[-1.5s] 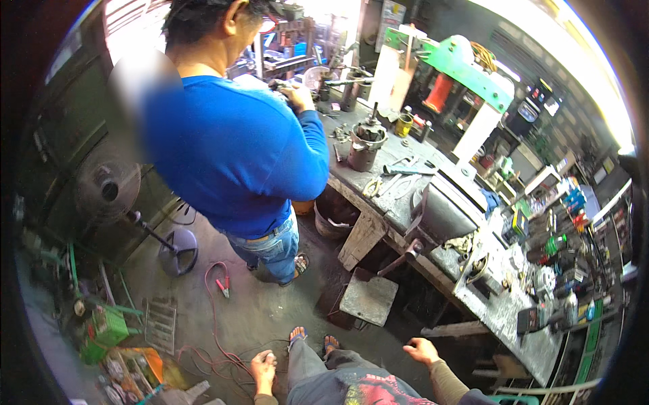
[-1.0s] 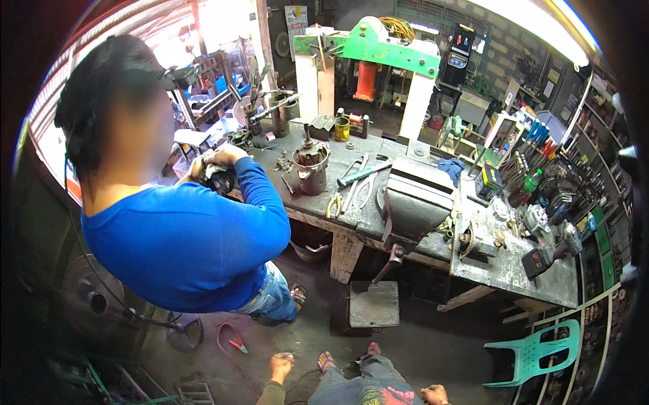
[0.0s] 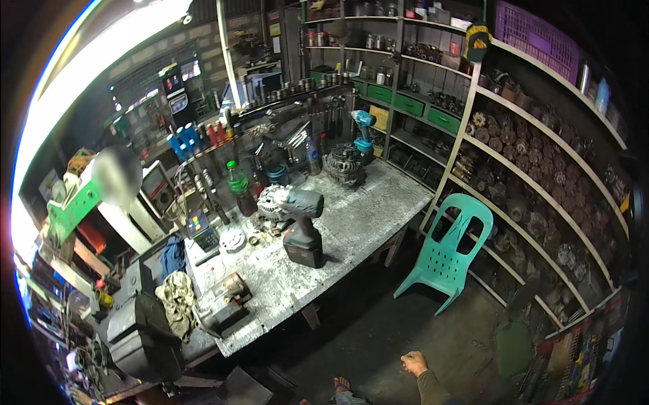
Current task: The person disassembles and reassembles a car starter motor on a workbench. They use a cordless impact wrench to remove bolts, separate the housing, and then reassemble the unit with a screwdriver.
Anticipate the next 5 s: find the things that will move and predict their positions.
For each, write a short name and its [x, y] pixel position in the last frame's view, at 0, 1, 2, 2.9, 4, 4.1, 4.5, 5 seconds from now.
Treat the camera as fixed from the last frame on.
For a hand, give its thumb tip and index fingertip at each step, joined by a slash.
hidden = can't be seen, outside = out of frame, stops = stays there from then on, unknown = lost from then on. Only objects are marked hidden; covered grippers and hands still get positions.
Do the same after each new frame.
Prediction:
left hand: outside [289, 361]/[291, 362] [301, 338]/[301, 344] [404, 393]/[408, 391] outside outside outside outside
right hand: [401, 358]/[403, 362] [401, 320]/[401, 323] [328, 280]/[331, 281] outside [311, 402]/[311, 398] [309, 392]/[311, 384] [310, 380]/[308, 375] [306, 363]/[310, 362]

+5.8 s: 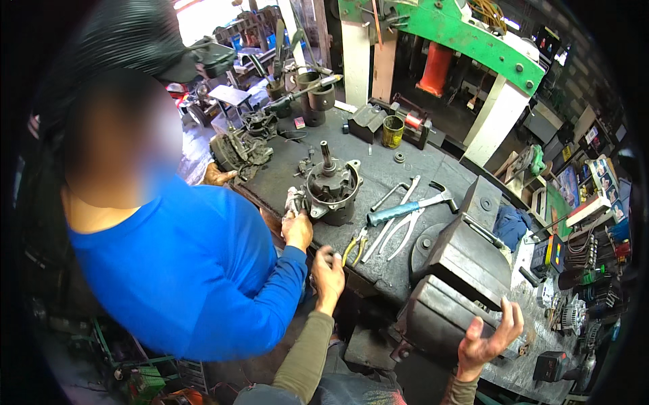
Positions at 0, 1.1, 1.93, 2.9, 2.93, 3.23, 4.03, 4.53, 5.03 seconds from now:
long steel socket: hidden [293, 205] [333, 259] [335, 303] [332, 311] hidden hidden hidden hidden
left hand: [337, 254]/[330, 249] [301, 218]/[294, 219] [334, 263]/[328, 255] [344, 310]/[338, 301] [344, 315]/[338, 305] [353, 359]/[349, 352] [439, 377]/[429, 373] [426, 379]/[423, 376] outside
right hand: [478, 316]/[506, 300] [482, 322]/[492, 311] [481, 317]/[488, 310] [437, 359]/[459, 350] [430, 365]/[449, 357] outside outside outside unknown

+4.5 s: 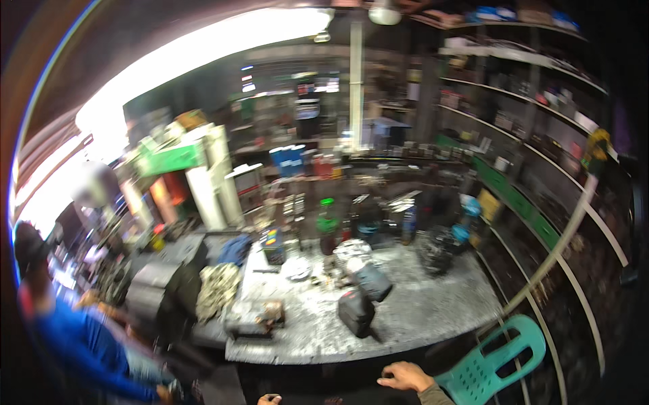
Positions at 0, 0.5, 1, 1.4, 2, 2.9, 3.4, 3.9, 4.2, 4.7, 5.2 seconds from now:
left hand: [280, 397]/[280, 397] outside unknown

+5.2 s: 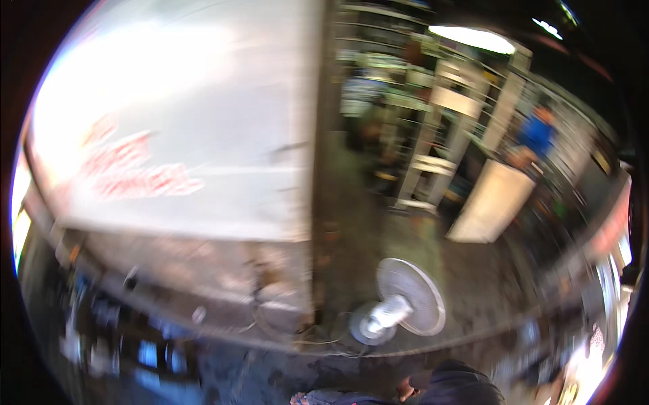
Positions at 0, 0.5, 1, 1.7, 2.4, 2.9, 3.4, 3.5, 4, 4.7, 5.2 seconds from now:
left hand: outside [311, 357]/[308, 351] [526, 232]/[523, 228] [479, 242]/[474, 246] [538, 204]/[535, 205] [517, 202]/[516, 205] [533, 177]/[531, 179] [531, 176]/[530, 178] [513, 173]/[512, 176] [487, 100]/[485, 100] [470, 109]/[465, 109]
right hand: [395, 395]/[402, 396] [454, 372]/[454, 373] [524, 298]/[522, 302] [535, 293]/[533, 296] [554, 253]/[555, 256] [547, 197]/[547, 200] [545, 215]/[546, 216] [544, 211]/[545, 213] [537, 184]/[537, 185] [501, 135]/[502, 136] [471, 106]/[470, 107]

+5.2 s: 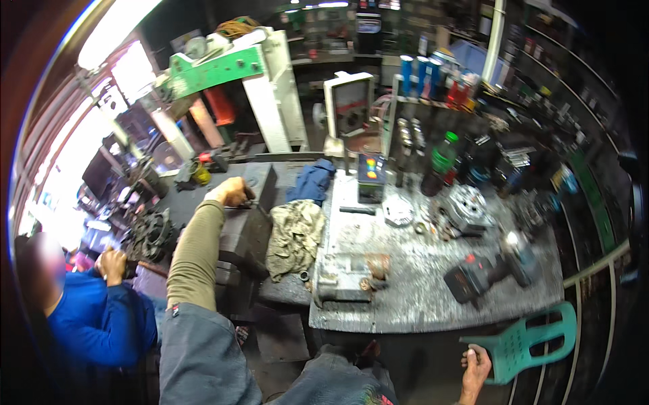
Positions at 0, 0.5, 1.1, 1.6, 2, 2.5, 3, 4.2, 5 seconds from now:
cordless impact wrench: [495, 270] [495, 270] [497, 269] [500, 293] [494, 298] [494, 308] [471, 380] [391, 388] [374, 373]
starter motor: [350, 278] [350, 278] [350, 278] [350, 278] [350, 278] [350, 278] [356, 275] [357, 268] [370, 279]
long steel socket: [246, 196] [241, 204] [229, 171] [434, 238] [445, 276] [478, 275] [459, 317] [367, 338] [357, 319]
short black socket adapter: hidden [250, 205] [236, 169] [453, 244] [462, 278] [475, 284] [473, 347] [380, 360] [368, 343]
left hand: [241, 201]/[252, 196] [243, 208]/[248, 202] [233, 180]/[235, 170] [430, 251]/[447, 231] [441, 285]/[457, 266] [469, 282]/[484, 263] [349, 300]/[380, 267] [367, 244]/[346, 222] [373, 252]/[339, 231]
right hand: [470, 352]/[469, 347] [499, 304]/[512, 292] [498, 271]/[498, 262] [470, 311]/[471, 292] [473, 315]/[466, 290] [477, 321]/[478, 302] [458, 384]/[468, 366] [375, 389]/[381, 378] [361, 373]/[364, 363]

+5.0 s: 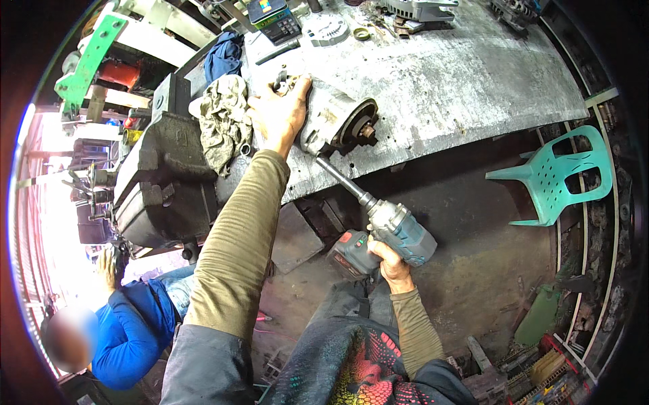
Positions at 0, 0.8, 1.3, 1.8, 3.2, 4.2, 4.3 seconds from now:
cordless impact wrench: [387, 239] [396, 232] [388, 232] [394, 237] [393, 220] [403, 216] [404, 216]
starter motor: [330, 117] [329, 114] [324, 114] [321, 113] [314, 103] [327, 116] [328, 115]
long steel socket: [337, 174] [332, 166] [329, 167] [333, 172] [358, 156] stops
short black socket adapter: [365, 199] [362, 192] [356, 192] [362, 197] [378, 173] [384, 173] [384, 173]
left hand: [310, 82]/[265, 85] [304, 79]/[263, 82] [303, 77]/[261, 76] [300, 76]/[262, 80] [296, 69]/[260, 78] [302, 76]/[265, 71] [302, 77]/[264, 71]
right hand: [372, 243]/[372, 228] [376, 235]/[377, 217] [366, 238]/[367, 228] [373, 240]/[374, 225] [382, 223]/[379, 207] [391, 218]/[389, 209] [391, 218]/[390, 208]

